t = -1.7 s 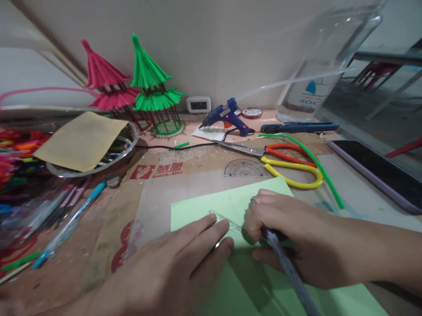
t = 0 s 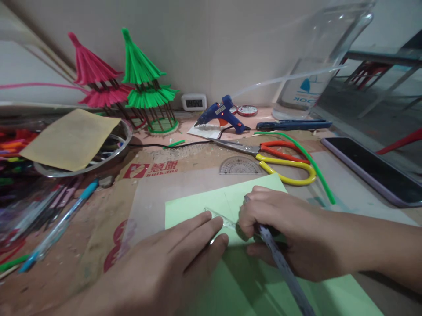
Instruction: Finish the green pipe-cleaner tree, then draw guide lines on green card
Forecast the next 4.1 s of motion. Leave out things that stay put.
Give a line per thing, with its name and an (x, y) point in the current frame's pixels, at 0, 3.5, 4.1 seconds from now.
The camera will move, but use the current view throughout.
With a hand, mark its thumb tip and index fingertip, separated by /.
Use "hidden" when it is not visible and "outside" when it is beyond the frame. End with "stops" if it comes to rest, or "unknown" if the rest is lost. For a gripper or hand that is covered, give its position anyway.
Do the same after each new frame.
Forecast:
purple pen: (284, 268) (289, 266) (269, 167)
left hand: (204, 260)/(225, 232) (201, 267)/(214, 229) (216, 250)/(225, 230)
right hand: (251, 245)/(254, 242) (251, 239)/(260, 235) (212, 178)/(213, 185)

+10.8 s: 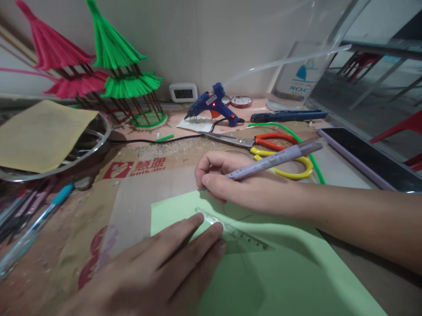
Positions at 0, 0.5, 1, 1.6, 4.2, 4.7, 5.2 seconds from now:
purple pen: (262, 164) (262, 164) (261, 164) (258, 178) (253, 165) (251, 174) (251, 178)
left hand: (175, 291)/(219, 245) (175, 287)/(214, 243) (164, 285)/(201, 237) (188, 305)/(214, 247) (177, 282)/(218, 247) (183, 277)/(229, 246) unknown
right hand: (200, 180)/(202, 186) (200, 181)/(202, 186) (202, 181)/(201, 186) (199, 200)/(215, 195) (197, 187)/(210, 185) (192, 199)/(213, 196) (190, 202)/(212, 200)

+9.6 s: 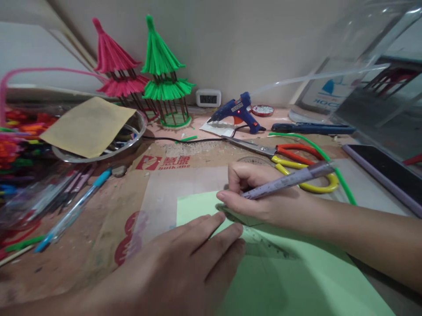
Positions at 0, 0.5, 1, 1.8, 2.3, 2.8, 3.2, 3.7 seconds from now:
purple pen: (279, 183) (288, 180) (287, 164) (321, 197) (318, 208) (330, 202) (378, 224) (353, 206)
left hand: (211, 273)/(238, 245) (208, 268)/(239, 245) (231, 263)/(246, 246) (216, 255)/(255, 251) unknown
right hand: (217, 198)/(237, 200) (237, 203)/(260, 203) (232, 196)/(253, 195) (244, 208)/(271, 211) (241, 226)/(266, 220) (254, 212)/(286, 220) (267, 233)/(289, 234) (266, 222)/(282, 219)

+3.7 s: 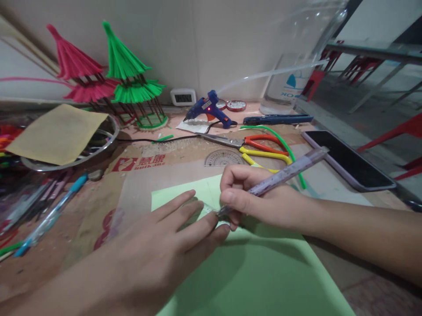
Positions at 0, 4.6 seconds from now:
clear plastic triangle ruler: (214, 215) (222, 218)
left hand: (195, 247)/(230, 232) (225, 234)/(234, 226)
right hand: (208, 202)/(231, 200) (225, 204)/(252, 212)

